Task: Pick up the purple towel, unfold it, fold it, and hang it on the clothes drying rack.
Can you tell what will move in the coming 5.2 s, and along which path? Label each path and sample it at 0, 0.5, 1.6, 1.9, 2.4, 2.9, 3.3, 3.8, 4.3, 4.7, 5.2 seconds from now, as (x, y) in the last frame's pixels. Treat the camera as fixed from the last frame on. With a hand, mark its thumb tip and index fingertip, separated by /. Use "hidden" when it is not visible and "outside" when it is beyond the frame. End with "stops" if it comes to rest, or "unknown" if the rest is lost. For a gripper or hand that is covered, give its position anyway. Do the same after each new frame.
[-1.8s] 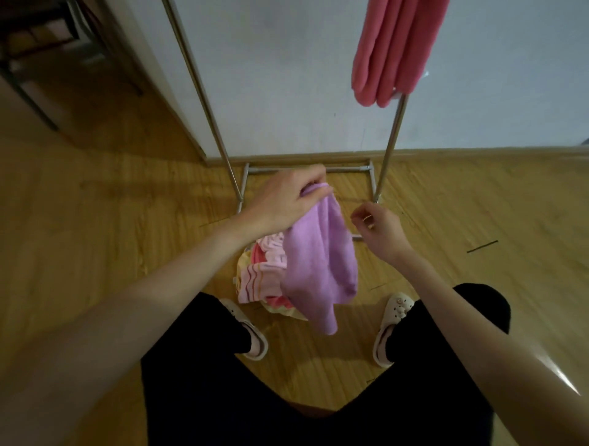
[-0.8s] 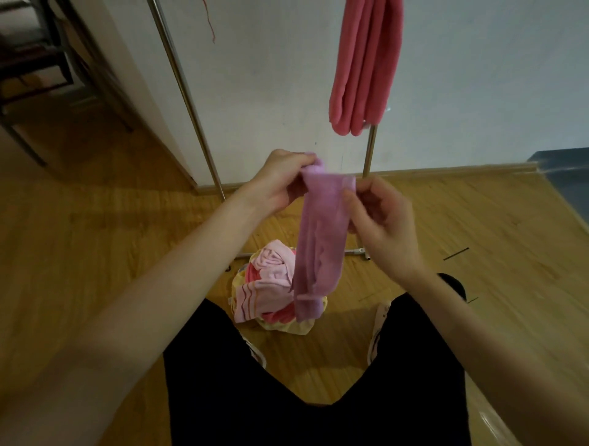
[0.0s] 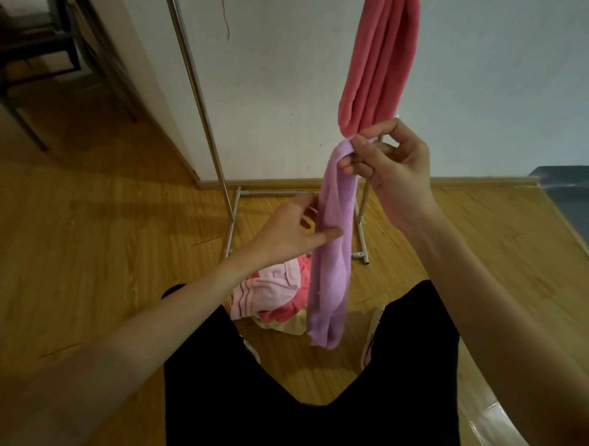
purple towel: (332, 245) (324, 247) (293, 252) (284, 254) (283, 258) (294, 261) (281, 255) (291, 215) (317, 183) (339, 221) (342, 246)
left hand: (343, 230)/(330, 208) (319, 189)/(323, 200) (292, 176)/(298, 188) (291, 172)/(295, 182) (294, 172)/(298, 183) (308, 174)/(309, 185) (286, 159)/(290, 171) (249, 98)/(251, 104) (262, 70)/(272, 76) (305, 152)/(336, 158) (351, 176)/(342, 174)
right hand: (354, 142)/(359, 139) (370, 131)/(376, 131) (353, 221)/(356, 216) (328, 246)/(325, 247) (311, 238)/(315, 238) (317, 242)/(298, 228) (295, 242)/(304, 238) (344, 154)/(348, 147) (379, 67)/(390, 54) (374, 104)/(375, 95) (380, 134)/(382, 131)

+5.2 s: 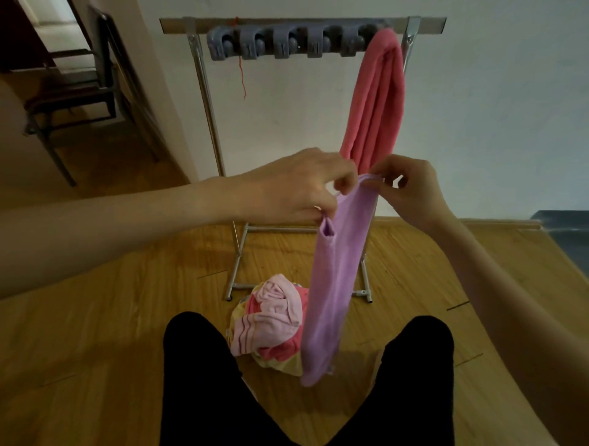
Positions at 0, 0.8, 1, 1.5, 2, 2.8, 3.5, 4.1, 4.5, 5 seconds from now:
purple towel: (333, 278) (318, 257) (319, 258) (328, 249) (324, 233) (300, 243) (300, 253) (328, 208) (337, 137) (350, 27)
left hand: (338, 216)/(331, 213) (339, 178)/(327, 176) (338, 167)/(327, 167) (332, 164)/(337, 138) (310, 275)/(314, 261) (314, 217)/(302, 222) (322, 226)/(319, 231) (297, 190)/(315, 180) (300, 124)/(323, 122) (307, 40)/(329, 17)
right hand: (367, 180)/(369, 178) (350, 178)/(341, 163) (342, 192)/(342, 161) (356, 159)/(353, 142) (350, 156)/(350, 140) (357, 280)/(367, 263) (323, 250)/(317, 249) (379, 202)/(381, 188) (376, 135)/(355, 137) (373, 45)/(365, 34)

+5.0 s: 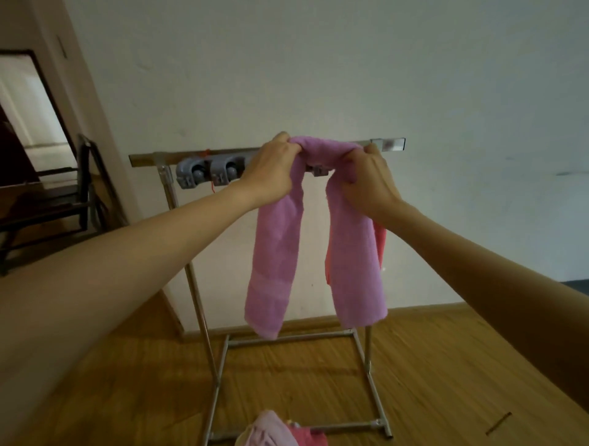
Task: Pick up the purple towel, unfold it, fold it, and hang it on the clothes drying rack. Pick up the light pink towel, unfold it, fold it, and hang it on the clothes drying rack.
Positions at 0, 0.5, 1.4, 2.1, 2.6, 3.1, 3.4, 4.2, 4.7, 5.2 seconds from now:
purple towel: (320, 154) (316, 148) (314, 233) (306, 257) (310, 271) (316, 247) stops
light pink striped towel: (268, 430) (268, 430) (268, 430) (268, 430) (268, 430) (268, 430) (268, 430) (255, 416) (265, 424) outside
left hand: (279, 175)/(299, 153) (304, 168)/(313, 147) (313, 219)/(303, 204) (282, 252)/(275, 248) (312, 271)/(305, 264) (283, 367)/(286, 361) outside outside (282, 402)/(279, 411) (296, 342)/(297, 350)
right hand: (348, 174)/(338, 164) (344, 187)/(340, 165) (335, 217)/(337, 188) (321, 253)/(325, 243) (328, 273)/(329, 275) (324, 373)/(319, 360) outside outside outside (326, 441)/(331, 436)

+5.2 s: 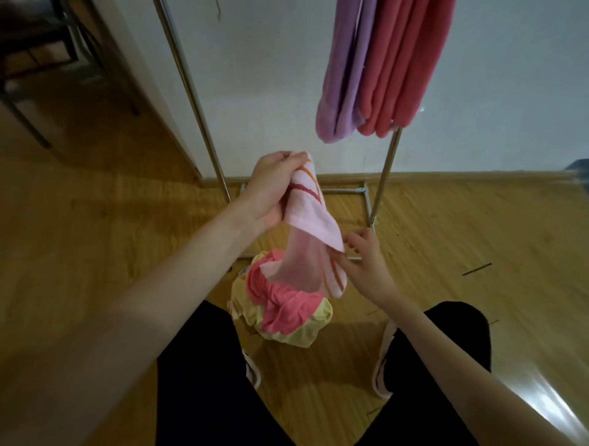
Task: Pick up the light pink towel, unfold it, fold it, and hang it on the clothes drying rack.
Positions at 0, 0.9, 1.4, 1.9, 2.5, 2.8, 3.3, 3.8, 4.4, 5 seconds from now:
light pink striped towel: (308, 235) (325, 306) (348, 326) (322, 332) (258, 285) (274, 309) (288, 324) (264, 279) (282, 233) (328, 301)
left hand: (309, 159)/(309, 165) (254, 194)/(261, 187) (344, 213)/(334, 213) (286, 162)/(292, 175) (240, 137)/(257, 124) (252, 157)/(265, 155) (274, 151)/(280, 153) (217, 150)/(226, 151) (214, 78)/(203, 84) (282, 182)/(334, 182)
right hand: (328, 250)/(333, 249) (382, 160)/(377, 186) (345, 164)/(348, 183) (370, 205)/(388, 230) (342, 243)/(333, 246) (299, 251)/(311, 240) (315, 226)/(327, 226) (352, 157)/(349, 154) (372, 57)/(366, 43) (379, 97)/(377, 103)

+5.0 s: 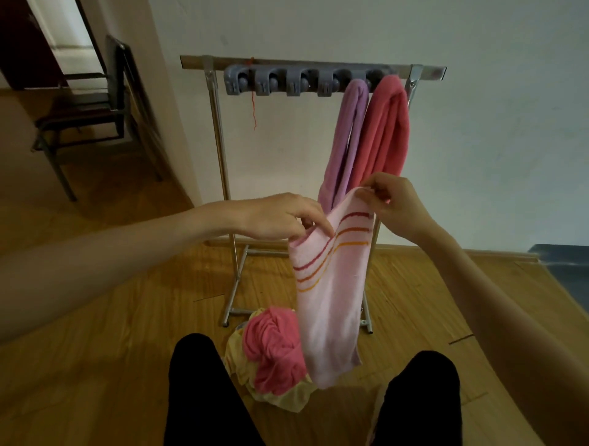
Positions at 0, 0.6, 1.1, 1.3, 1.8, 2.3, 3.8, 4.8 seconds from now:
light pink striped towel: (331, 290) (333, 292) (323, 285) (327, 284) (341, 275) (320, 270) (315, 274) (362, 125)
left hand: (304, 233)/(334, 236) (349, 235)/(338, 232) (351, 197)/(335, 196) (350, 195)/(334, 197) (347, 189)/(349, 169) (315, 300)/(312, 282) (335, 253)/(325, 255) (328, 119)/(350, 104)
right hand: (360, 190)/(359, 193) (364, 195)/(362, 197) (360, 195)/(351, 190) (360, 208)/(353, 194) (366, 183)/(363, 174) (346, 185)/(342, 177) (338, 262)/(340, 265) (402, 131)/(373, 122)

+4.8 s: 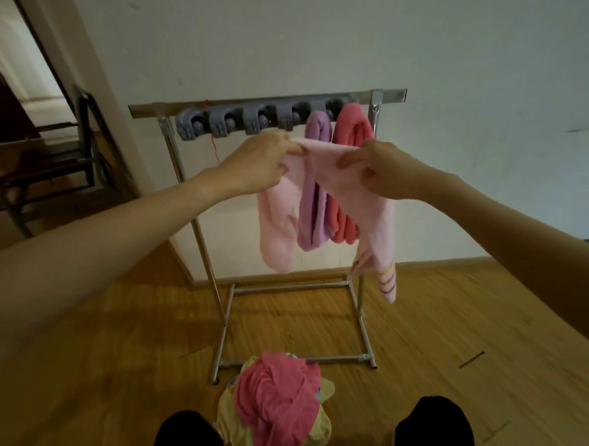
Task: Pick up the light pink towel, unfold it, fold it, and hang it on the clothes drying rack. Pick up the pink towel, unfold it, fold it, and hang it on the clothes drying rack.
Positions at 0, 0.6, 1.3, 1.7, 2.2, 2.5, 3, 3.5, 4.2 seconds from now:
purple towel: (314, 198) (314, 198) (314, 198) (314, 198) (314, 198) (314, 198) (294, 184) (314, 180) (314, 180)
light pink striped towel: (324, 166) (340, 142) (338, 170) (336, 180) (333, 176) (338, 175) (318, 176) (327, 171) hidden
bright pink towel: (278, 398) (278, 398) (278, 398) (278, 398) (278, 398) (278, 398) (278, 398) (278, 398) (280, 379)
left hand: (286, 162)/(307, 144) (285, 104)/(302, 93) (296, 146)/(311, 127) (306, 179)/(294, 161) (312, 199)/(306, 195) (325, 204)/(305, 196) (279, 203)/(270, 197) (304, 213)/(296, 206) (271, 368)/(272, 366)
right hand: (368, 168)/(335, 161) (346, 109)/(340, 101) (342, 156)/(335, 143) (343, 163)/(334, 135) (344, 191)/(346, 173) (348, 198)/(351, 199) (321, 208)/(324, 195) (328, 217)/(329, 206) (308, 371)/(302, 356)

